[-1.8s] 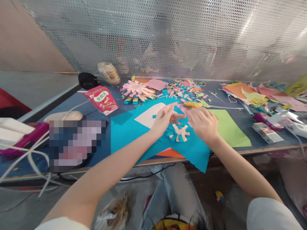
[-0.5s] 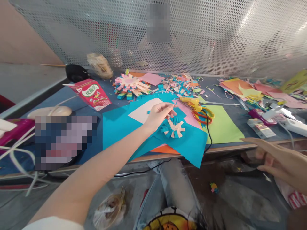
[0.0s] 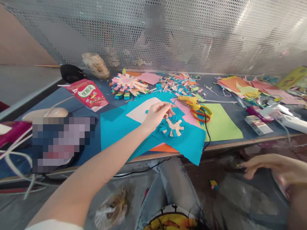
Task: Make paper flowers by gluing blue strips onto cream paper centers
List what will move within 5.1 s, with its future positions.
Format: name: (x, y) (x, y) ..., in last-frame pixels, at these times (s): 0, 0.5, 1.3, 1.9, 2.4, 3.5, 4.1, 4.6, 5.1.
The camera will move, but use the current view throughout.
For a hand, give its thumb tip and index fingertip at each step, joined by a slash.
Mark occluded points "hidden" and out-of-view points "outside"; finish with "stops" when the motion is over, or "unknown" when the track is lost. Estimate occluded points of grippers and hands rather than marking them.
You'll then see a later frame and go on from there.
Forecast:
cream and blue paper flower: (173, 127) (173, 127) (173, 127) (176, 115) (170, 98) (177, 94) (173, 118) stops
yellow hot glue gun: (190, 102) (190, 102) (190, 102) (190, 102) (190, 102) (190, 102) (187, 99) (189, 101) (187, 96)
blue paper strip: (170, 111) (171, 114) (167, 102) (175, 109) (164, 99) (157, 92) (166, 107) (163, 106) (155, 95)
left hand: (173, 104)/(174, 109) (176, 107)/(176, 111) (168, 103)/(169, 98) (175, 110)/(179, 108) (168, 101)/(162, 99) (158, 96)/(156, 90) (158, 112)/(163, 107) (159, 112)/(164, 105) (156, 104)/(158, 95)

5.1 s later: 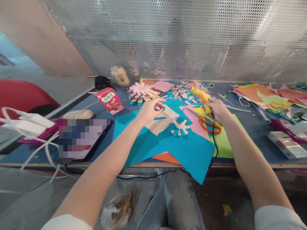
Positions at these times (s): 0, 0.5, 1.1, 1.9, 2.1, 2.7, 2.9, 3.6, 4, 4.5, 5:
cream and blue paper flower: (180, 127) (180, 127) (180, 127) (180, 127) (180, 127) (180, 127) (180, 127) (180, 128) (190, 104) (187, 109) (184, 114)
yellow hot glue gun: (196, 104) (192, 98) (187, 102) (187, 101) (188, 100) (198, 103) (198, 103) (194, 107) stops
blue paper strip: (164, 102) (163, 100) (164, 101) (164, 101) (164, 101) (168, 103) (171, 109) (167, 104) (162, 99) (161, 100) (163, 101)
left hand: (165, 111)/(167, 103) (161, 101)/(159, 98) (162, 102)/(160, 100) (161, 102)/(160, 99) (161, 102)/(159, 99) (166, 105)/(165, 102) (171, 109)/(170, 107) (166, 104)/(165, 102) (162, 100)/(160, 98) (160, 100)/(158, 98) (162, 102)/(160, 100)

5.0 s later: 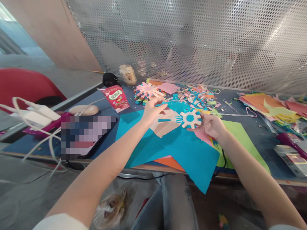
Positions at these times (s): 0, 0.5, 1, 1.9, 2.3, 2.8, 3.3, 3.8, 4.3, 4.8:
cream and blue paper flower: (190, 119) (190, 119) (190, 117) (181, 127) (183, 124) (184, 122) (184, 123) stops
blue paper strip: (169, 104) (170, 105) (170, 104) (177, 110) (177, 108) (177, 108) (178, 108) (179, 110) stops
left hand: (168, 105)/(166, 102) (169, 106)/(167, 104) (169, 105)/(167, 103) (175, 109)/(175, 107) (174, 108)/(174, 107) (174, 109)/(173, 107) (175, 109)/(175, 108) (176, 111)/(177, 109) (177, 112)/(178, 110) (180, 116)/(180, 108)
right hand: (202, 124)/(197, 115) (193, 118)/(194, 117) (193, 117)/(195, 117) (184, 127)/(188, 122) (186, 123)/(189, 118) (189, 120)/(191, 119) (188, 121)/(189, 118) (187, 123)/(188, 120) (186, 124)/(190, 122) (186, 123)/(190, 122)

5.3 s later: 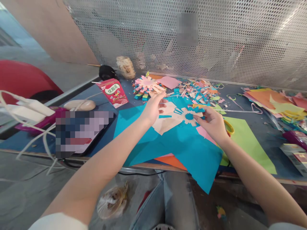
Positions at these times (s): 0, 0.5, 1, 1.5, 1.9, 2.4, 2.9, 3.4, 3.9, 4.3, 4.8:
cream and blue paper flower: (189, 116) (192, 113) (190, 115) (191, 116) (189, 118) (188, 117) (193, 111) (190, 115) stops
left hand: (166, 89)/(166, 96) (181, 112)/(182, 111) (184, 124)/(186, 114) (185, 125)/(185, 113) (186, 127)/(186, 116) (185, 124)/(186, 115) (176, 97)/(177, 106) (172, 99)/(168, 87) (173, 101)/(170, 90) (177, 105)/(172, 90) (179, 106)/(176, 92)
right hand: (194, 116)/(195, 114) (199, 125)/(192, 123) (196, 129)/(189, 131) (196, 130)/(190, 130) (195, 132)/(187, 136) (198, 128)/(191, 128) (198, 112)/(202, 111) (195, 114)/(201, 116) stops

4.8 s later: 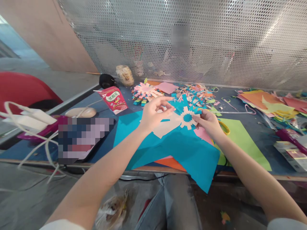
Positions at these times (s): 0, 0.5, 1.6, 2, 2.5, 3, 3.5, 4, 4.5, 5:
cream and blue paper flower: (187, 118) (183, 121) (170, 107) (170, 108) (170, 107) (170, 106) (169, 106) (168, 104) (169, 106) (176, 108)
yellow hot glue gun: (204, 112) (204, 112) (204, 109) (198, 104) (196, 104) (195, 104) (194, 105) (198, 106) (199, 113) (201, 113)
left hand: (175, 110)/(172, 97) (183, 111)/(182, 122) (173, 105)/(165, 113) (172, 105)/(166, 115) (171, 105)/(165, 114) (170, 104)/(165, 114) (169, 104)/(164, 113) (167, 102)/(164, 109) (171, 102)/(169, 105) (178, 110)/(169, 118)
right hand: (191, 116)/(197, 118) (195, 120)/(191, 120) (199, 113)/(209, 111) (196, 113)/(204, 109) (195, 112)/(201, 110) (195, 113)/(201, 109) (194, 113)/(200, 111) (196, 112)/(203, 110) (194, 115)/(202, 108) (184, 127)/(192, 130)

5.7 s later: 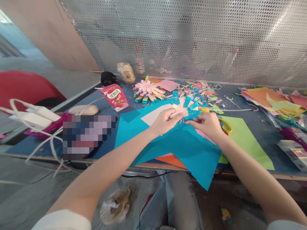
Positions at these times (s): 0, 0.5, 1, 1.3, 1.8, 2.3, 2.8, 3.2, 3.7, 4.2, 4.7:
cream and blue paper flower: (184, 111) (178, 107) (187, 112) (187, 112) (189, 108) stops
left hand: (185, 113)/(171, 120) (179, 107)/(176, 115) (175, 102)/(177, 123) (171, 97)/(169, 115) (189, 115)/(186, 126) (189, 117)/(180, 127) (187, 113)/(178, 125) (186, 113)/(178, 126) (186, 118)/(179, 125) (186, 121)/(180, 126) (187, 122)/(181, 125)
right hand: (184, 121)/(198, 128) (194, 113)/(196, 115) (190, 115)/(196, 119) (191, 113)/(197, 119) (199, 115)/(191, 111) (199, 115)/(191, 111) (200, 114)/(192, 111) (197, 115)/(191, 112) (198, 116)/(190, 113) (198, 116)/(190, 112) (199, 115)/(193, 112)

